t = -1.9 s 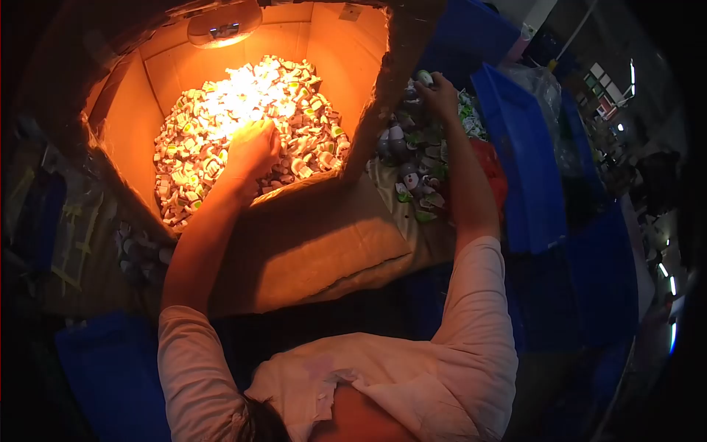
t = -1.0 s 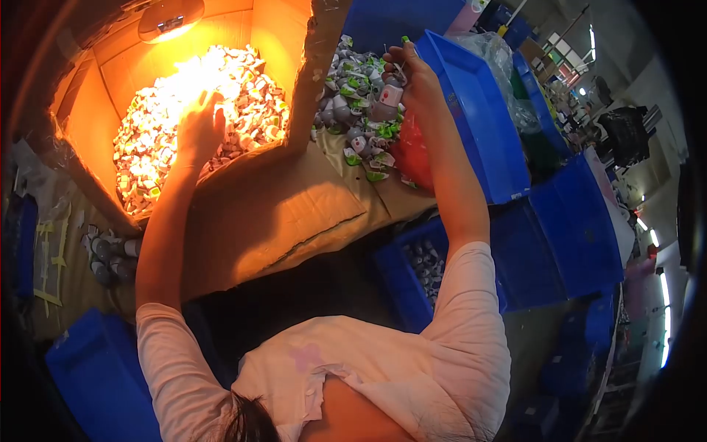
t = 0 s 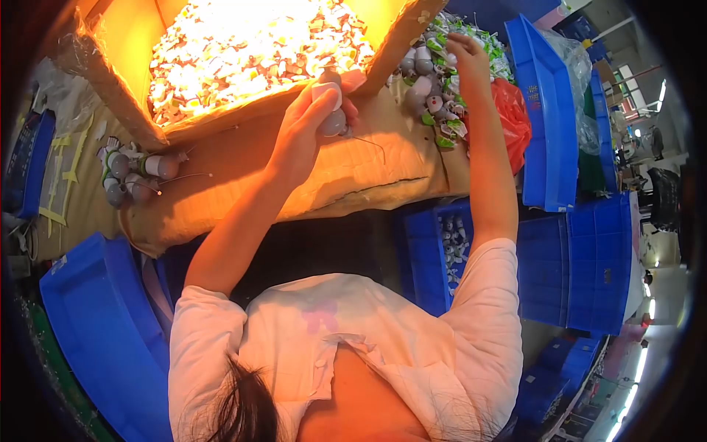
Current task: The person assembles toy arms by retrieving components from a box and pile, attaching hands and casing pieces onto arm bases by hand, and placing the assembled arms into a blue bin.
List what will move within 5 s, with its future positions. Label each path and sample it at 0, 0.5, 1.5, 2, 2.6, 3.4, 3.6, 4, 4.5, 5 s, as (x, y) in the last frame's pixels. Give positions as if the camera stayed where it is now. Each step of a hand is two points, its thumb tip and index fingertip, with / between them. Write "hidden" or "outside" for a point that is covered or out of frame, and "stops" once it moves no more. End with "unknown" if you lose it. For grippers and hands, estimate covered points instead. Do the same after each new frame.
grey and white toy arm base with string: (330, 107) (325, 132) (337, 170) (330, 174) (315, 203) (317, 218) (305, 214) (290, 212) (247, 164) (255, 173)
left hand: (331, 89)/(348, 88) (335, 151)/(327, 105) (271, 135)/(308, 129) (287, 138)/(321, 123) (315, 170)/(327, 141) (323, 184)/(340, 174) (315, 177)/(332, 174) (304, 176)/(314, 179) (252, 124)/(265, 128) (262, 140)/(277, 136)
right hand: (447, 41)/(447, 36) (335, 136)/(323, 119) (332, 174)/(341, 169) (323, 177)/(334, 166) (329, 172)/(335, 152) (328, 163)/(330, 159) (332, 162)/(330, 157) (337, 166)/(316, 161) (233, 22)/(230, 11) (186, 42)/(196, 34)

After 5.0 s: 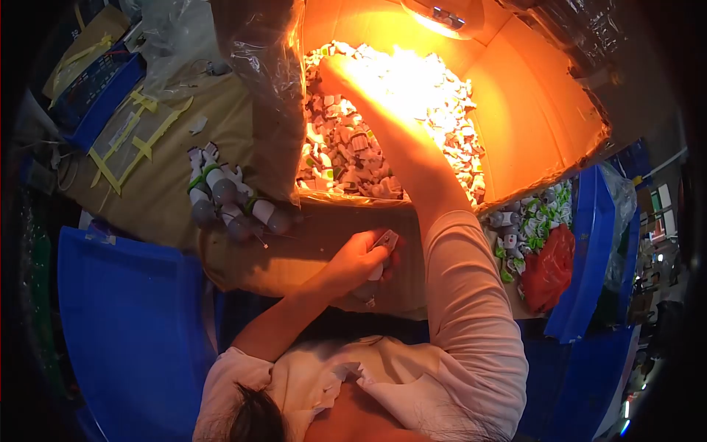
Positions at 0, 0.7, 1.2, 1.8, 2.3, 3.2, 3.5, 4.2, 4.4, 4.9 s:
white toy hand: hidden (431, 174) (441, 201) hidden hidden hidden hidden hidden hidden hidden
left hand: (391, 247)/(402, 246) (390, 246)/(400, 243) (393, 245)/(400, 243) (397, 253)/(403, 250) (399, 249)/(407, 248) (401, 247)/(408, 247) (403, 249)/(409, 250) (403, 249)/(410, 250) (405, 248)/(409, 251) (405, 258)/(414, 257)
right hand: (321, 87)/(333, 84) (421, 159)/(412, 156) (438, 188)/(425, 192) (421, 135)/(433, 122) (315, 84)/(308, 83) (337, 63)/(337, 53) (356, 59)/(362, 54) (301, 104)/(299, 84) (334, 107)/(340, 103) (329, 78)/(318, 69)

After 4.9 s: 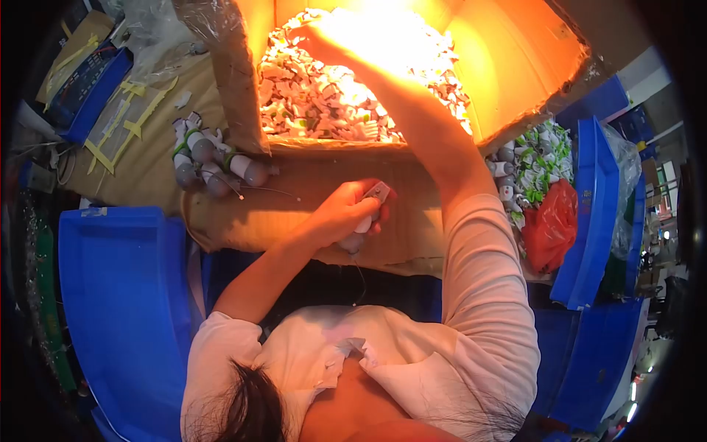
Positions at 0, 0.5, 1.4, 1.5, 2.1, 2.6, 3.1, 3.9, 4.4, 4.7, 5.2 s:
grey and white toy arm base with string: (361, 224) (358, 228) (346, 228) (345, 228) (347, 227) (351, 244) (372, 282) (374, 294) (377, 281) (381, 274) (386, 260)
white toy hand: hidden hidden hidden hidden hidden (441, 167) (433, 262) (426, 241) (422, 229) (415, 221) (408, 197)
left hand: (382, 201)/(394, 201) (379, 200)/(387, 200) (365, 205)/(376, 198) (364, 206)/(375, 199) (364, 202)/(376, 194) (366, 219)/(381, 211) (396, 251)/(410, 250) (398, 265)/(411, 265) (395, 263)/(408, 257) (394, 256)/(404, 252) (401, 234)/(408, 224)
right hand: (298, 37)/(287, 31) (274, 47)/(273, 44) (352, 66)/(351, 66) (350, 72)/(348, 71) (371, 62)/(368, 51) (426, 170)/(423, 158) (430, 264)/(422, 254) (441, 261)/(413, 256) (410, 244)/(413, 230) (412, 240)/(407, 216) (520, 195)/(523, 186)

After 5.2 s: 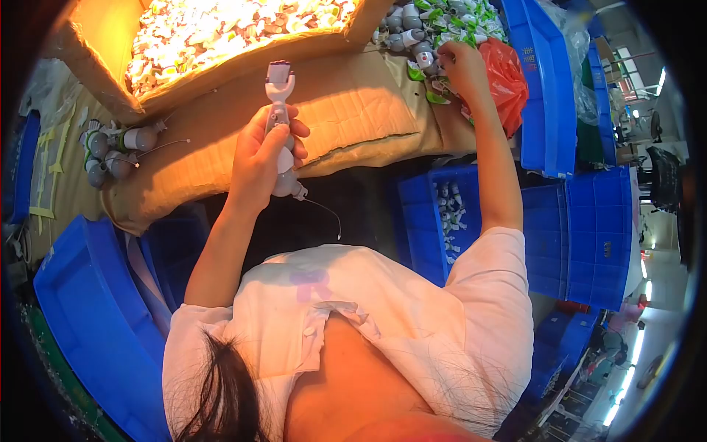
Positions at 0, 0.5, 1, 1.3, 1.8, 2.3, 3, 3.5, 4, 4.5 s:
grey and white toy arm base with string: (283, 160) (297, 166) (280, 166) (279, 164) (289, 171) (279, 234) (260, 226) hidden hidden hidden
white toy hand: (279, 83) (298, 78) (271, 78) (269, 76) (278, 81) (361, 160) (324, 159) hidden hidden hidden
green and white casing piece: hidden hidden (311, 125) (301, 123) (297, 167) (293, 223) (279, 214) hidden hidden hidden
left hand: (285, 123)/(295, 113) (298, 130)/(311, 116) (256, 120)/(291, 112) (203, 118)/(290, 111) (263, 135)/(293, 119) (312, 185)/(323, 216) (312, 193)/(307, 227) (75, 111)/(77, 118) unknown
right hand: (441, 57)/(442, 48) (405, 73)/(403, 64) (311, 138)/(307, 114) (308, 141)/(304, 111) (290, 158)/(276, 143) (336, 139)/(319, 140) (336, 181)/(322, 165) (522, 125)/(559, 42) (596, 178)/(659, 144) (612, 170)/(661, 151)

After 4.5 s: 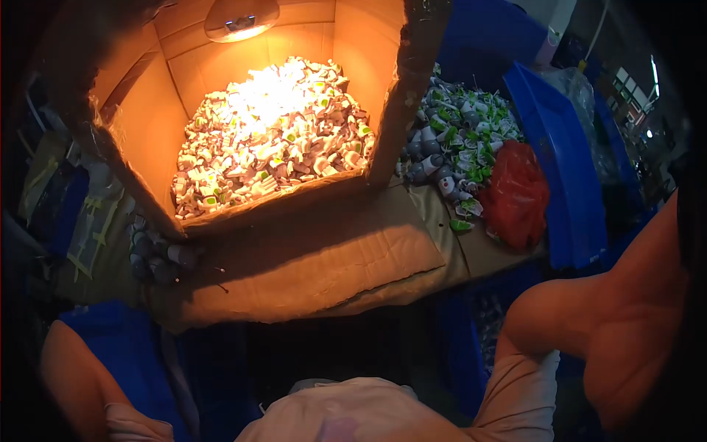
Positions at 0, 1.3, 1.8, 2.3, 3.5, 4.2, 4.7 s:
grey and white toy arm base with string: (426, 167) (422, 170) (419, 188) (359, 276) (309, 309) (305, 315) (290, 297)
right hand: (616, 284)/(671, 225) (422, 156)/(444, 165) (426, 181)/(425, 165) (328, 274)/(317, 256) (301, 278)/(287, 262) (301, 268)/(295, 263) (287, 255)/(270, 254)

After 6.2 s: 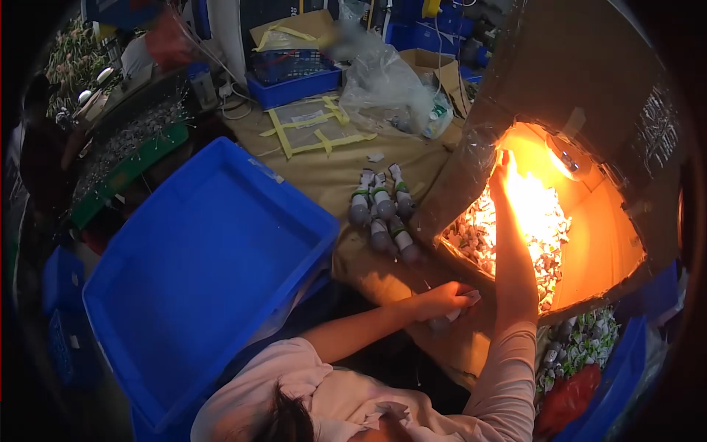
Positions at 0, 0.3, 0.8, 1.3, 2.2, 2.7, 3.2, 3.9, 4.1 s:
grey and white toy arm base with string: (451, 314) (451, 312) (463, 331) (452, 321) (452, 321) (451, 321) (454, 331) (464, 337) (462, 338)
white toy hand: hidden hidden hidden hidden hidden (534, 250) (535, 293) (510, 313) (497, 311)
left hand: (480, 297)/(475, 310) (472, 303)/(478, 303) (484, 316)/(492, 315) (472, 306)/(477, 308) (476, 310)/(482, 316) (474, 310)/(480, 312) (475, 315)/(484, 316) (479, 330)/(488, 327) (475, 334)/(483, 328)
right hand: (495, 149)/(492, 149) (507, 214)/(500, 211) (522, 318)/(518, 311) (526, 202)/(536, 186) (494, 170)/(493, 167) (524, 246)/(522, 242) (532, 290)/(524, 285) (500, 323)/(506, 311) (491, 321)/(495, 307)

